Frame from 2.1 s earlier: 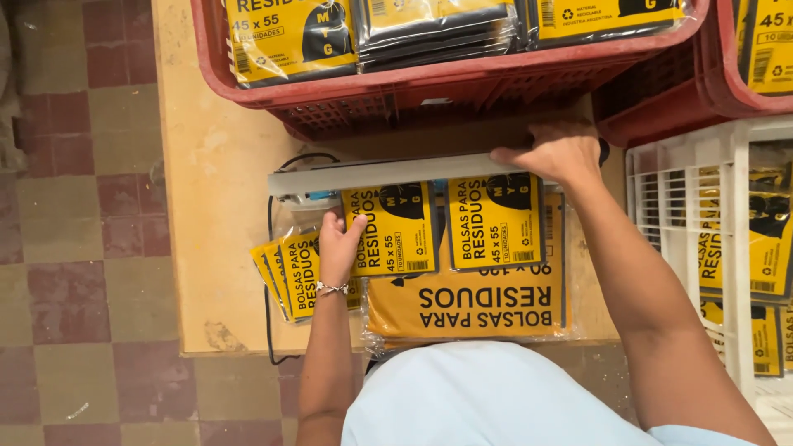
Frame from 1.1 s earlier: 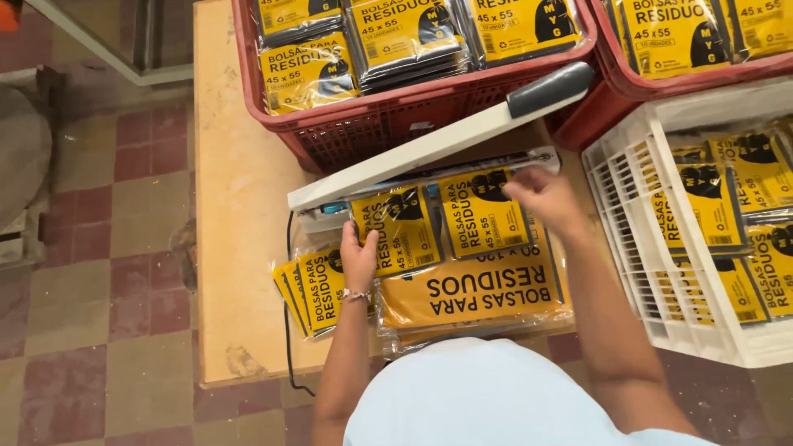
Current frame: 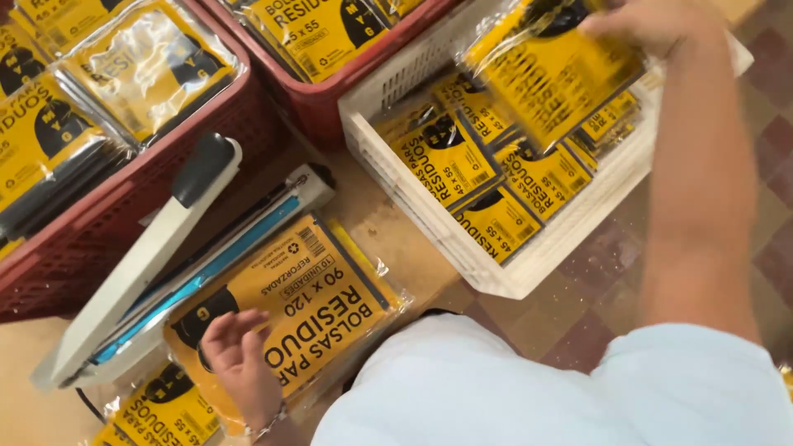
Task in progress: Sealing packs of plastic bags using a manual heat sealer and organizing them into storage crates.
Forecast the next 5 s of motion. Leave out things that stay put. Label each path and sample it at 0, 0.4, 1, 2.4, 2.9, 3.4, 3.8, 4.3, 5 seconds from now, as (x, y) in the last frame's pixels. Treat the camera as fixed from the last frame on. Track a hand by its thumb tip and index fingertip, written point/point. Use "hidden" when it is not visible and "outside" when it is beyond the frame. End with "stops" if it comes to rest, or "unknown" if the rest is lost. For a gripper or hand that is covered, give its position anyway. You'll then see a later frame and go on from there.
heat sealer with grey lever: (143, 260) (143, 260) (143, 260) (143, 260) (143, 260) (143, 260) (143, 260) (209, 249) (187, 262)
small yellow bag pack: (167, 409) (167, 409) (189, 405) (293, 264) (281, 264) (276, 263) (250, 277) (286, 258) (286, 258)
left hand: (252, 332)/(234, 318) (187, 421)/(176, 423) (172, 413)/(158, 432) (176, 338)/(189, 344) (160, 341)/(172, 334) (159, 341)/(169, 333) (152, 340)/(163, 333) (169, 337)/(178, 331) (182, 337)/(188, 342)
right hand: (586, 32)/(589, 22) (421, 39)/(433, 55) (188, 429)/(184, 388) (292, 217)/(292, 200) (267, 301)/(250, 257) (258, 302)/(245, 255) (232, 307)/(214, 260) (256, 192)/(278, 181) (206, 219)/(249, 185)

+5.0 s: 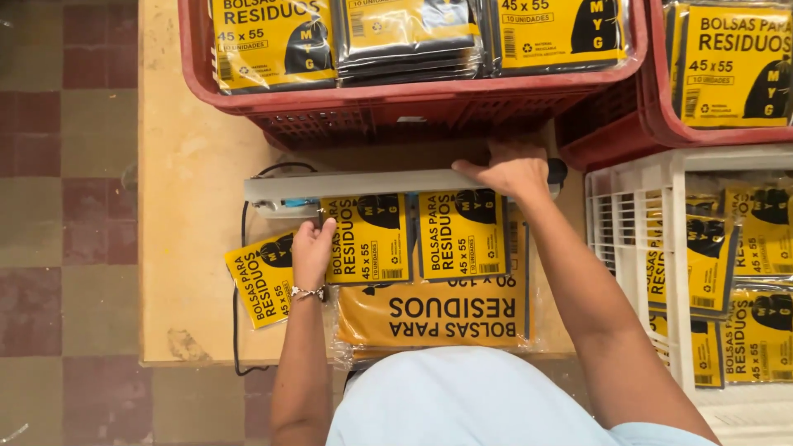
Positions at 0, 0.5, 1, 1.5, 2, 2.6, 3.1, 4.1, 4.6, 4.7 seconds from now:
heat sealer with grey lever: (404, 182) (407, 178) (407, 180) (413, 192) (429, 176) stops
small yellow bag pack: (462, 233) (462, 233) (462, 233) (462, 233) (456, 231) (641, 323) hidden hidden hidden hidden
small yellow bag pack: (365, 238) (367, 234) (366, 236) (370, 238) (378, 266) (648, 314) hidden hidden hidden hidden
small yellow bag pack: (265, 278) (265, 278) (265, 278) (265, 278) (265, 278) (265, 278) (272, 268) (298, 258) (448, 292) (451, 290)
stack of yellow bag packs: (406, 27) (406, 27) (406, 27) (406, 27) (406, 27) (406, 27) (406, 27) (406, 27) (406, 8) (415, 4)
left hand: (331, 224)/(329, 231) (335, 223)/(331, 228) (338, 231)/(333, 229) (346, 234)/(326, 221) (346, 279)/(350, 262) (522, 320)/(527, 286) (316, 290)/(301, 284) (243, 285)/(228, 282) outside/(341, 28) outside/(341, 7)
right hand: (453, 162)/(491, 151) (454, 169)/(488, 152) (456, 171)/(489, 154) (493, 158)/(498, 152) (467, 249)/(484, 235) (702, 346)/(715, 319) (718, 79)/(707, 73) (379, 240)/(359, 154) (461, 270)/(473, 245) (462, 272)/(470, 247)

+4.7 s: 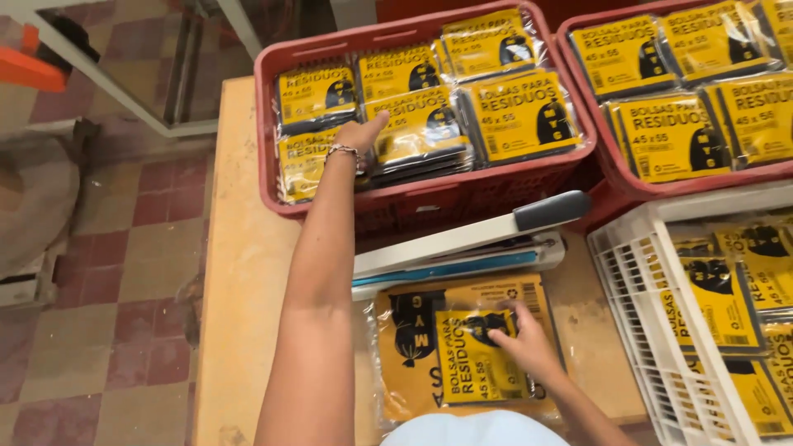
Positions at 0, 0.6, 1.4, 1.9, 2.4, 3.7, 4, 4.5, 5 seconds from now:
small yellow bag pack: (484, 356) (487, 361) (482, 363) (482, 363) (482, 363) (485, 362) (495, 319) (488, 301) (489, 298)
stack of yellow bag packs: (418, 129) (426, 120) (416, 102) (259, 322) (326, 369) (317, 375) stops
small yellow bag pack: hidden hidden hidden hidden hidden (389, 371) (407, 332) (397, 311) (398, 312)
left hand: (389, 116)/(364, 138) (417, 118)/(402, 127) (410, 120)/(395, 118) (285, 362)/(263, 341) (330, 418)/(320, 435) (344, 378)/(339, 378) (369, 312)/(368, 313) (355, 290)/(352, 290) (456, 334)/(428, 300)
right hand: (490, 333)/(494, 310) (500, 338)/(499, 315) (430, 125)/(456, 100) (314, 331)/(296, 280) (351, 350)/(329, 328) (506, 312)/(504, 306) (523, 275)/(525, 270) (514, 259)/(529, 244) (453, 348)/(460, 296)

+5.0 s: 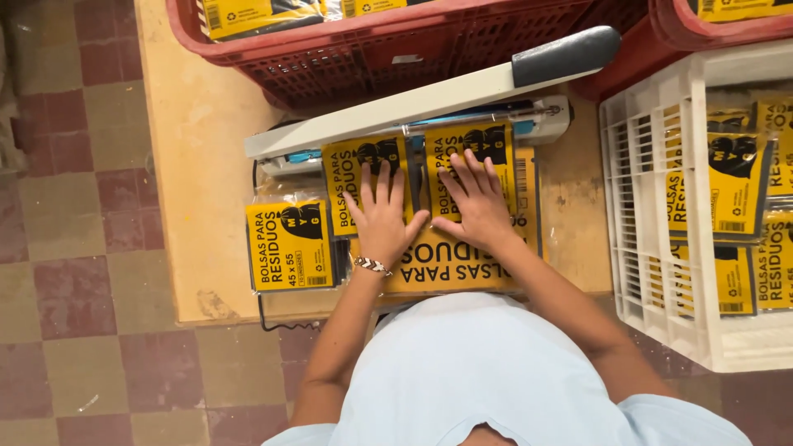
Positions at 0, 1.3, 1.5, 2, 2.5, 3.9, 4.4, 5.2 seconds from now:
heat sealer with grey lever: (434, 99) (406, 119) (403, 127) (405, 121) (411, 124) (404, 125) (422, 103) (422, 103)
small yellow bag pack: (470, 171) (470, 174) (468, 178) (470, 175) (470, 175) (470, 175) (466, 175) (663, 234)
small yellow bag pack: (368, 183) (364, 187) (364, 187) (364, 187) (368, 189) (367, 183) (384, 246) (662, 216)
left hand: (429, 208)/(401, 171) (479, 228)/(469, 177) (479, 229)/(468, 180) (365, 191)/(343, 179) (343, 179)/(324, 174) (347, 186)/(340, 177) (361, 251)/(362, 235) (537, 244)/(543, 214)
right hand: (425, 222)/(437, 167) (474, 88)/(494, 91) (468, 84)/(486, 88) (449, 100)/(485, 90) (450, 110)/(491, 99) (522, 86)/(508, 94) (476, 186)/(489, 161) (737, 263)/(757, 218)

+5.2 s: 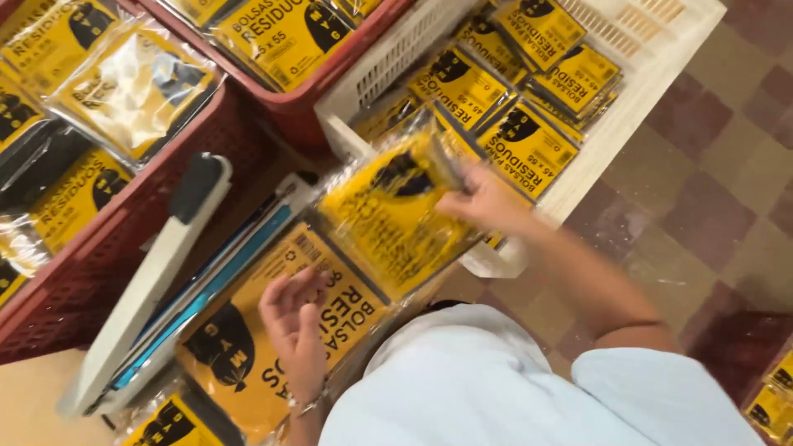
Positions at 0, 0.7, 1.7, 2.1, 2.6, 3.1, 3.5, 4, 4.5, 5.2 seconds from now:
heat sealer with grey lever: (146, 285) (146, 285) (146, 285) (146, 285) (146, 285) (146, 285) (146, 285) (146, 285) (180, 273) (193, 277)
small yellow bag pack: hidden hidden (182, 427) (269, 329) (289, 264) (278, 271) (278, 274) (265, 278) (264, 279) (275, 275)
small yellow bag pack: hidden hidden outside (218, 399) (217, 343) (217, 341) (217, 343) (214, 342) (205, 348) (186, 360)
left hand: (307, 305)/(291, 282) (186, 443)/outside outside (171, 411)/(177, 404) (166, 352)/(170, 349) (160, 362)/(157, 362) (157, 361)/(154, 363) (158, 358)/(154, 366) (164, 355)/(153, 369) (305, 310)/(279, 283)
right hand: (444, 204)/(439, 164) (363, 176)/(344, 161) (183, 435)/(181, 437) (256, 305)/(243, 306) (279, 224)/(275, 212) (278, 312)/(255, 272) (273, 321)/(248, 280) (258, 319)/(239, 284) (192, 208)/(222, 198) (224, 212)/(247, 201)

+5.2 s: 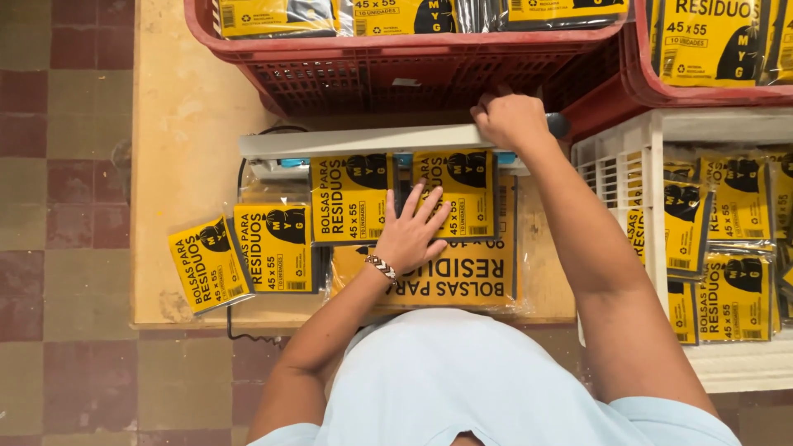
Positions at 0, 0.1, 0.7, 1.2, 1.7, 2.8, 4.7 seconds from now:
heat sealer with grey lever: (403, 138) (402, 140) (406, 146) (418, 145) (419, 145) (404, 139) (410, 118)
small yellow bag pack: (353, 198) (353, 198) (353, 198) (353, 198) (353, 198) (357, 197) outside
small yellow bag pack: (211, 264) (211, 264) (211, 264) (210, 260) (212, 256) (202, 247) (202, 247)
left hand: (448, 242)/(450, 204) (447, 241)/(450, 204) (452, 251)/(449, 214) (200, 262)/(165, 269) (204, 263)/(192, 265) (340, 191)/(318, 184) (417, 261)/(411, 245)
right hand: (476, 113)/(491, 119) (476, 116)/(489, 116) (445, 134)/(482, 125) (452, 129)/(491, 124) (448, 128)/(491, 129) (459, 121)/(472, 114) outside

